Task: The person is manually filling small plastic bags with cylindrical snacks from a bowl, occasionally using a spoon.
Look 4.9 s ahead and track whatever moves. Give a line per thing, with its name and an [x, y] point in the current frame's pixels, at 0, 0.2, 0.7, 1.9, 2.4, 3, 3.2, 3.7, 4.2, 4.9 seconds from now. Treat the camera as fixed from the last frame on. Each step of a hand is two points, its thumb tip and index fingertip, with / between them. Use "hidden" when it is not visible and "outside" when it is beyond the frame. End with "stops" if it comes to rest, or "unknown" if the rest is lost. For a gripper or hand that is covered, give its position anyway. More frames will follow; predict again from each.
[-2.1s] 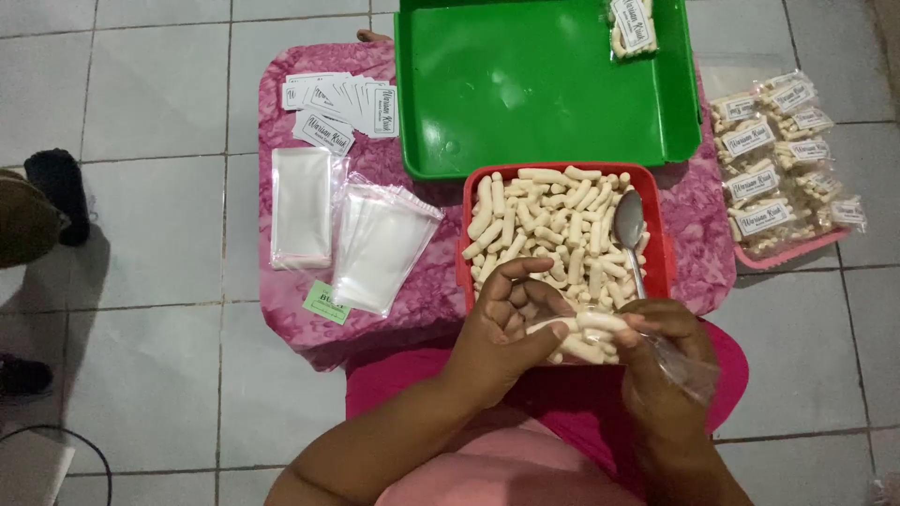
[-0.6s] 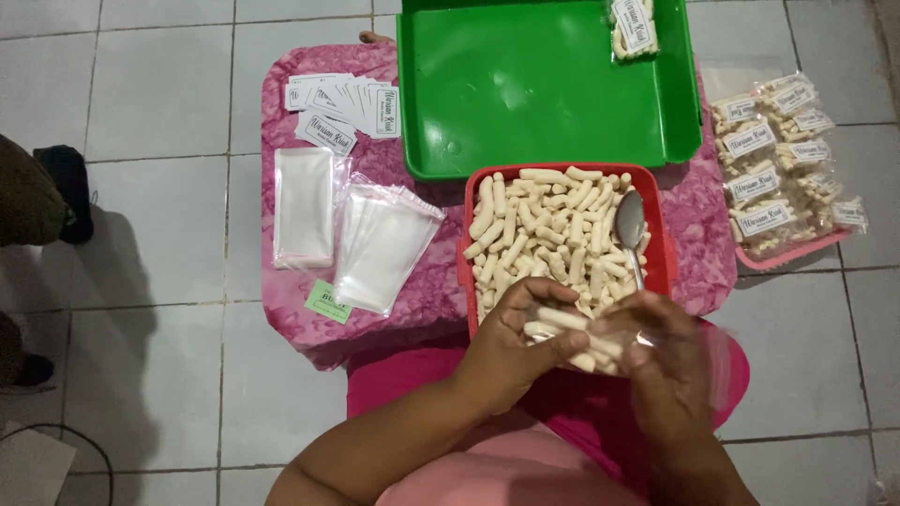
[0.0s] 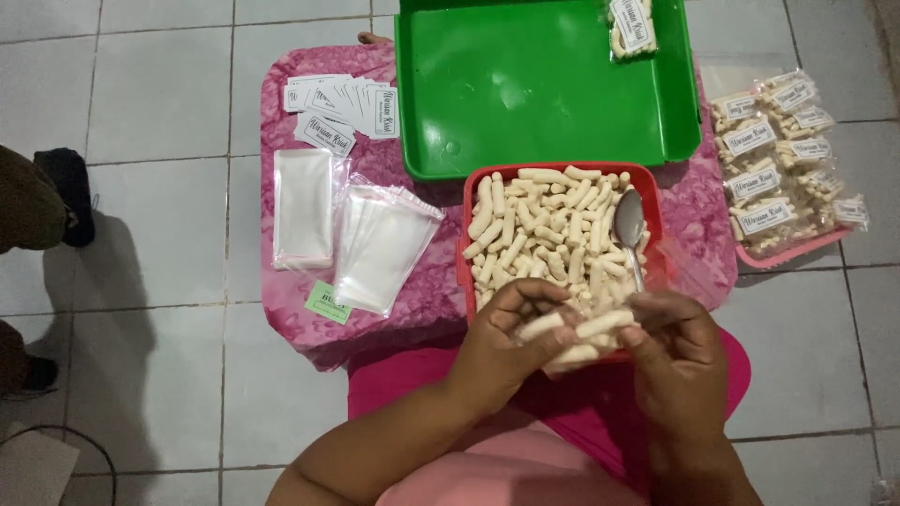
clear plastic bag of snack sticks: [591, 327] [592, 326] [600, 325] [562, 351] [566, 343] [573, 343] [581, 360] [578, 358] [583, 353] [578, 364]
left hand: [563, 340]/[563, 297] [564, 336]/[564, 323] [583, 363]/[587, 323] [598, 407]/[560, 396] [585, 388]/[567, 354] [575, 381]/[569, 341] [588, 399]/[583, 354] [582, 396]/[576, 346] [581, 397]/[575, 348] [580, 406]/[571, 345]
right hand: [627, 335]/[641, 306] [626, 334]/[634, 305] [625, 327]/[628, 302] [577, 387]/[591, 338] [586, 376]/[602, 324] [592, 374]/[607, 333] [606, 371]/[609, 346] [593, 369]/[604, 346] [608, 361]/[633, 314] [597, 378]/[613, 320]

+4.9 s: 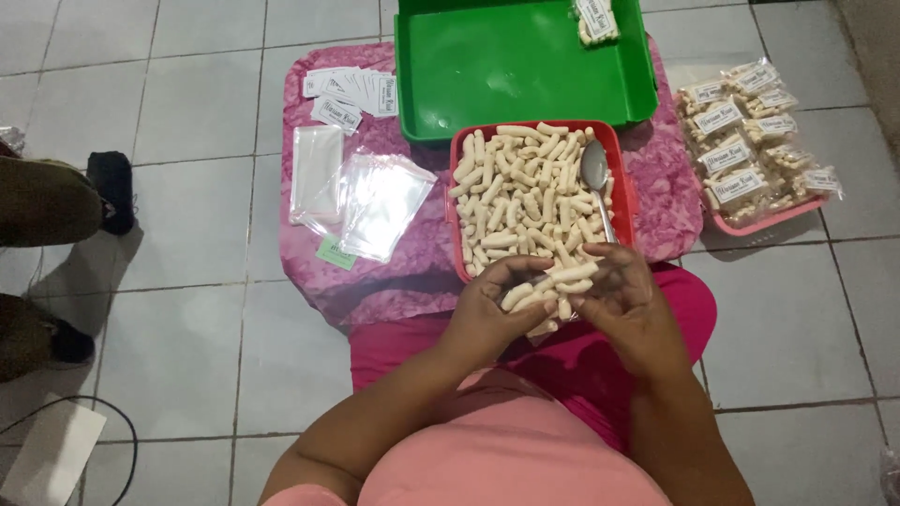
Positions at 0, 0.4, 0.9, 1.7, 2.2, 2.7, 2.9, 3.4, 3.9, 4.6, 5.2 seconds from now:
clear plastic bag of snack sticks: [558, 285] [558, 291] [561, 301] [554, 297] [558, 286] [554, 266] [546, 255] [541, 255] [543, 256] [453, 216] [448, 224]
metal spoon: [600, 198] [600, 198] [600, 198] [600, 198] [600, 198] [600, 198] [600, 198] [600, 198] [600, 198] [624, 225] [657, 218]
left hand: [557, 311]/[549, 264] [554, 320]/[544, 283] [544, 309]/[538, 297] [547, 320]/[537, 279] [538, 312]/[534, 259] [522, 289]/[530, 244] [517, 270]/[522, 240] [520, 269]/[523, 232] [513, 268]/[508, 227] [429, 236]/[426, 201] [426, 247]/[441, 226]
right hand: [578, 303]/[590, 251] [575, 290]/[593, 256] [579, 294]/[578, 284] [575, 283]/[582, 267] [578, 262]/[583, 264] [582, 249]/[590, 239] [558, 267]/[568, 212] [550, 257]/[557, 235] [575, 264]/[583, 273] [622, 286]/[647, 263] [707, 246]/[729, 230]

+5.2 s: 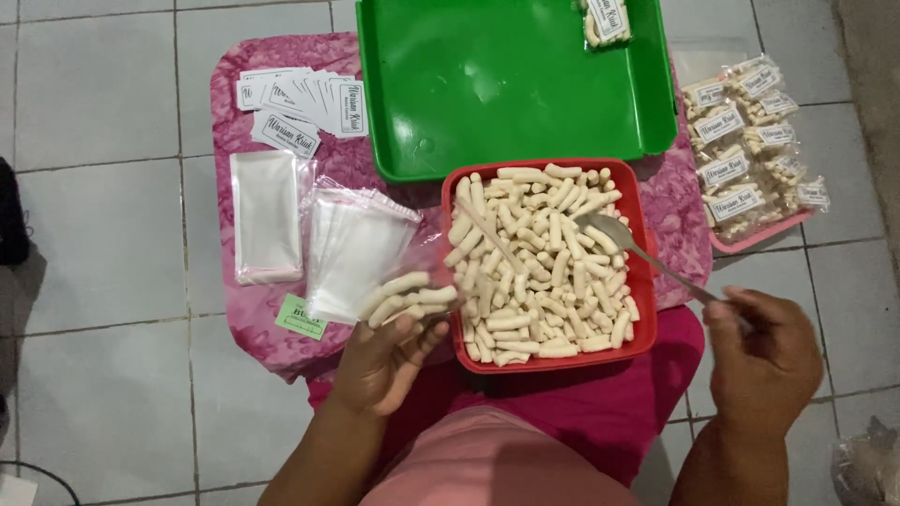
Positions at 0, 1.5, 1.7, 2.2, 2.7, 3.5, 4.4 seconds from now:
clear plastic bag of snack sticks: [429, 281] [450, 286] [457, 287] [475, 297] [483, 297] [458, 277] [490, 286]
metal spoon: [658, 264] [663, 265] [706, 254] [667, 292] [674, 294] [658, 291] [700, 266]
left hand: [406, 319]/[419, 277] [430, 317]/[444, 279] [440, 319]/[452, 275] [460, 328]/[470, 270] [462, 330]/[478, 274] [432, 310]/[459, 275] [468, 327]/[484, 273]
right hand: [712, 309]/[739, 297] [734, 257]/[727, 240] [802, 249]/[803, 233] [764, 339]/[770, 314] [783, 348]/[793, 333] [698, 288]/[695, 273] [783, 263]/[778, 237]

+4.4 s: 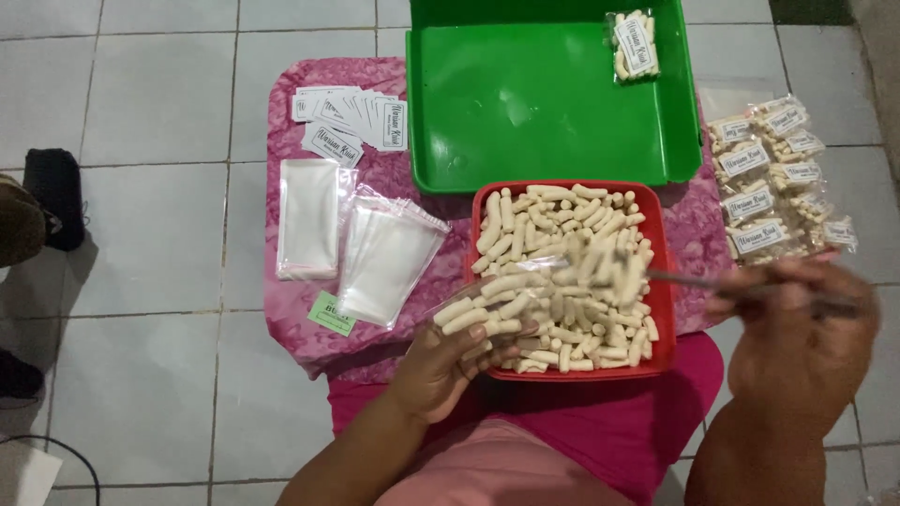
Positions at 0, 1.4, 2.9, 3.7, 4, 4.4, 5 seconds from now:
clear plastic bag of snack sticks: [506, 297] [442, 275] [456, 330] [530, 355] [537, 364] [519, 334] [513, 305]
metal spoon: [710, 285] [638, 308] stops
left hand: [484, 335]/[501, 285] [441, 325]/[482, 289] [431, 350]/[435, 287] [512, 389]/[522, 324] [517, 396]/[527, 335] [498, 374]/[517, 328] [484, 322]/[484, 290]
right hand: [790, 284]/[785, 260] [690, 325]/[694, 312] [485, 379]/[480, 361] [596, 350]/[574, 329] [607, 386]/[562, 344] [559, 338]/[557, 292] [555, 329]/[563, 276]

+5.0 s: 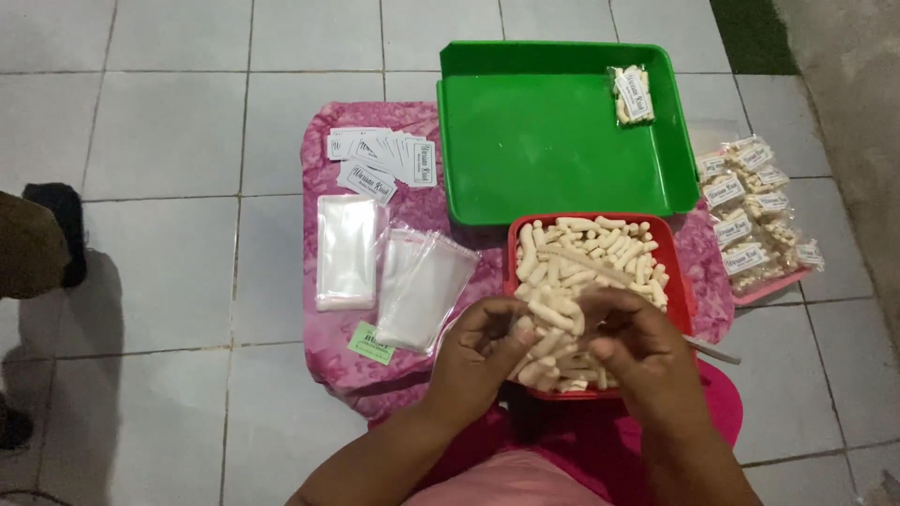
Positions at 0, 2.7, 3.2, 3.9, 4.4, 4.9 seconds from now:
clear plastic bag of snack sticks: [551, 326] [437, 385] [455, 393] [482, 409] [539, 390] [573, 380]
left hand: [529, 342]/[527, 313] [435, 386]/[433, 371] [461, 394]/[458, 371] [478, 409]/[484, 373] [543, 408]/[536, 376] [574, 419]/[568, 370]

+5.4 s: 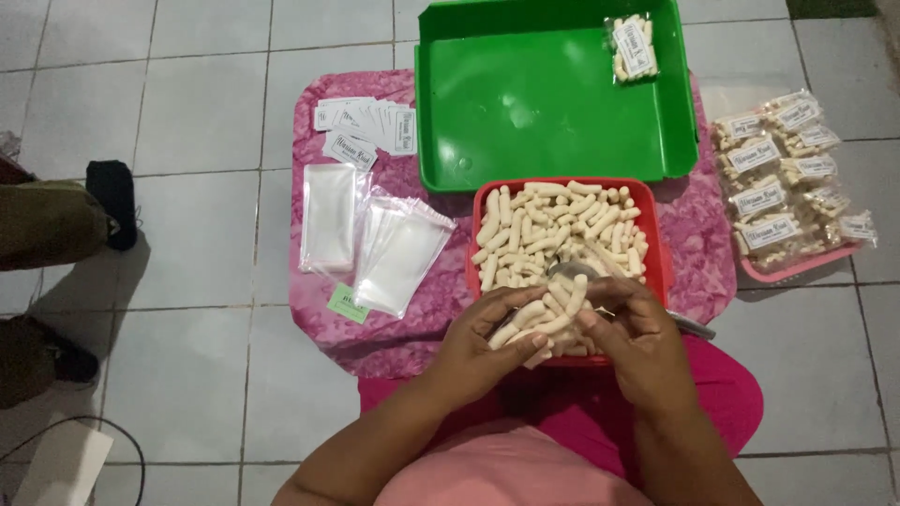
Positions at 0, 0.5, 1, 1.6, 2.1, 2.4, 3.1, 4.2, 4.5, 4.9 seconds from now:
clear plastic bag of snack sticks: [553, 318] [550, 305] [547, 300] [553, 303] [549, 309] [551, 311] [552, 308] [552, 317] [554, 317] [559, 320]
left hand: [542, 342]/[541, 291] [541, 321]/[553, 272] [542, 314]/[552, 265] [545, 335]/[555, 272] [545, 336]/[555, 284] [546, 325]/[553, 282] [553, 318]/[556, 272] [542, 294]/[542, 286] [541, 300]/[538, 290] [536, 299]/[534, 290]
right hand: [586, 322]/[589, 291] [594, 295]/[589, 279] [599, 299]/[597, 276] [610, 299]/[617, 272] [593, 307]/[601, 275] [591, 303]/[597, 276] [579, 305]/[581, 299] [583, 289]/[583, 266] [583, 300]/[587, 255] [589, 289]/[600, 261]

